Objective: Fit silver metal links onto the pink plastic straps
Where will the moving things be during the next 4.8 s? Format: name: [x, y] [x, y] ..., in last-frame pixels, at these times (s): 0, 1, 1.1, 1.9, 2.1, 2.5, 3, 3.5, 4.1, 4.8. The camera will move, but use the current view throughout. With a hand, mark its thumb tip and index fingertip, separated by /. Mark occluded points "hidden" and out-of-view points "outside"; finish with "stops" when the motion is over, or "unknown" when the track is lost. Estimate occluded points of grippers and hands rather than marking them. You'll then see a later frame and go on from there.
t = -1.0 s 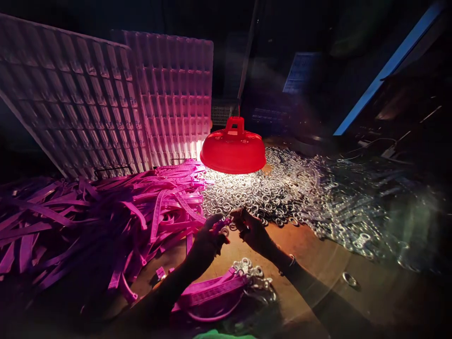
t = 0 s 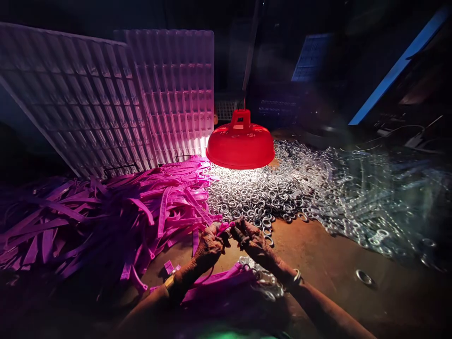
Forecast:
pink plastic strap: [222, 229] [219, 230] [223, 231] [209, 286] [209, 286] [209, 286] hidden hidden hidden hidden
pink plastic strap: hidden hidden hidden [213, 214] [213, 222] [213, 218] [222, 232] [224, 244] [219, 244] [225, 301]
silver metal link: hidden [242, 219] [244, 210] [245, 230] [243, 233] [242, 229] [236, 230] [234, 239] [230, 246] [232, 295]
left hand: [225, 244]/[235, 232] [220, 226]/[223, 233] [223, 227]/[222, 235] [224, 216]/[219, 223] [222, 222]/[216, 231] [226, 215]/[219, 211] [230, 228]/[226, 235] [236, 239]/[232, 250] [229, 241]/[222, 254] [235, 299]/[233, 322]
right hand: [233, 227]/[233, 231] [245, 204]/[244, 206] [249, 204]/[249, 205] [246, 218]/[246, 223] [242, 223]/[243, 229] [242, 221]/[242, 226] [238, 225]/[236, 232] [233, 237]/[235, 237] [225, 249]/[224, 244] [230, 313]/[231, 303]

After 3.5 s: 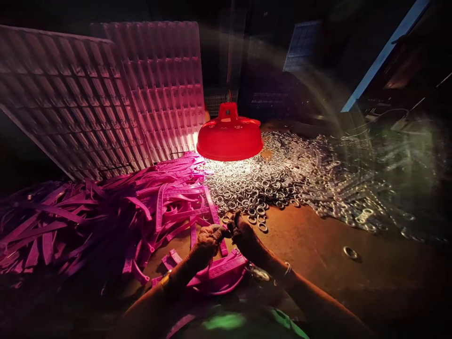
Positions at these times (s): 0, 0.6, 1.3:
pink plastic strap: [219, 233] [214, 232] [221, 283]
silver metal link: [229, 227] [224, 233] [227, 276]
left hand: [229, 226]/[227, 238] [222, 229]/[217, 241] [228, 279]/[229, 300]
right hand: [227, 225]/[229, 226] [219, 236]/[219, 233] [226, 292]/[227, 284]

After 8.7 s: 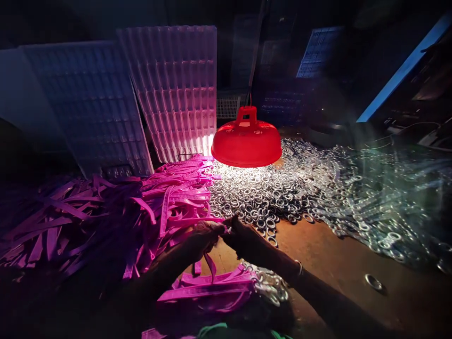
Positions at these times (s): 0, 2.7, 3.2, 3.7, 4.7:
translucent ribbed plastic tray: [93, 111] [93, 111] [94, 122] [66, 114] outside
heap of pink plastic straps: [120, 218] [112, 219] [100, 220] [100, 222] [98, 223]
left hand: [227, 228]/[220, 237] [52, 220]/[49, 212] [72, 214]/[66, 197] [133, 186]/[126, 178] [130, 176]/[125, 169]
right hand: [225, 233]/[222, 230] [158, 187]/[162, 178] [133, 156]/[143, 152] unknown

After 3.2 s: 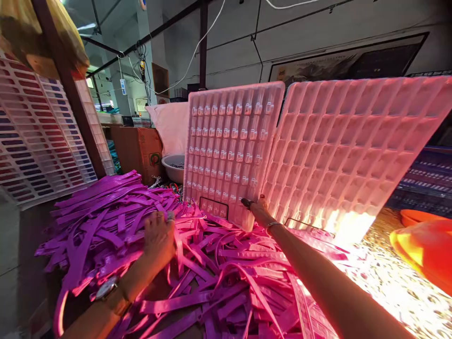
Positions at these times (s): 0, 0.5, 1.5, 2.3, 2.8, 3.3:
translucent ribbed plastic tray: [227, 155] [215, 145] [182, 119] [208, 126] [228, 134] [212, 129]
left hand: [170, 241]/[173, 217] [222, 229]/[216, 214] [222, 215]/[220, 205] [228, 225]/[226, 223] unknown

